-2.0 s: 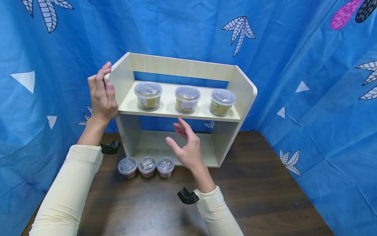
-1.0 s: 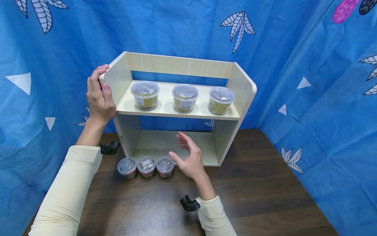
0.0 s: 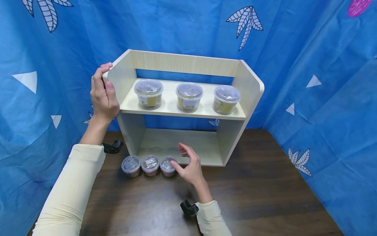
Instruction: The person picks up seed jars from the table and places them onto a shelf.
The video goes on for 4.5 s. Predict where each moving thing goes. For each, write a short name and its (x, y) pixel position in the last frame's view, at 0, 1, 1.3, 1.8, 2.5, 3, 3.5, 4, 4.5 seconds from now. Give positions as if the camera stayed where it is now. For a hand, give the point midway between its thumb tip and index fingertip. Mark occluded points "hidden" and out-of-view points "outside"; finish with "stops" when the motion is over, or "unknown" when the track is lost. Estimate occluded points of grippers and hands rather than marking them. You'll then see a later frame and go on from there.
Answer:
small clear seed jar with red label: (168, 167) (168, 167) (169, 166) (169, 166) (170, 164) (175, 161) (180, 158) (185, 155) (191, 154)
right hand: (174, 154) (169, 164) (169, 166) (169, 166) (170, 165) (174, 161) (179, 159) (185, 156) (192, 154)

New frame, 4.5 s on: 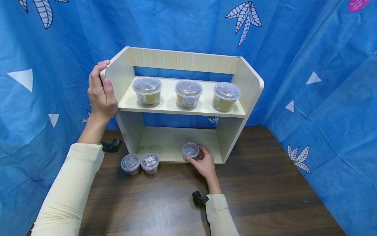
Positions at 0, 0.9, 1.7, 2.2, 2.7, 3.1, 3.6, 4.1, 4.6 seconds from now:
small clear seed jar with red label: (191, 151) (201, 150) stops
right hand: (191, 152) (202, 150) (196, 144) (190, 146) (179, 152) (167, 155) (159, 158) (154, 161) (150, 163)

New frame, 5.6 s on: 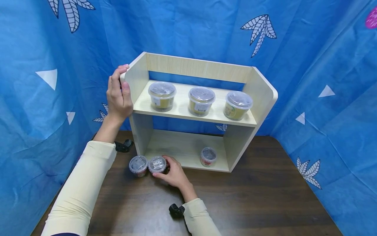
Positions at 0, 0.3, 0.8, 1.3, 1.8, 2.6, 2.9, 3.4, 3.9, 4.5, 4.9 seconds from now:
small clear seed jar with red label: (158, 167) (158, 166) (159, 166) (162, 163) (169, 159) (183, 154) stops

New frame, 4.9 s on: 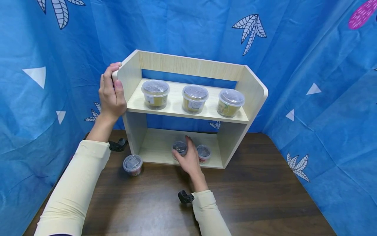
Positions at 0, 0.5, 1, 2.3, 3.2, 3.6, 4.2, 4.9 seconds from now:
right hand: (179, 144) (164, 148) (155, 154) (147, 161) (139, 165) (136, 166) (134, 165) (132, 165)

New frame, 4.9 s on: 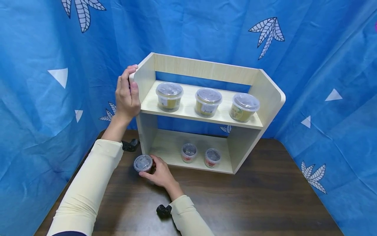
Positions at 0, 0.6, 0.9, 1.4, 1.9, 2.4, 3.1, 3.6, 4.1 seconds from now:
small clear seed jar with red label: (144, 165) (143, 165) (144, 165) (151, 159) (160, 152) (162, 151) stops
right hand: (143, 165) (142, 166) (144, 166) (151, 161) (159, 153) (161, 151) (163, 151) (164, 149) (164, 146)

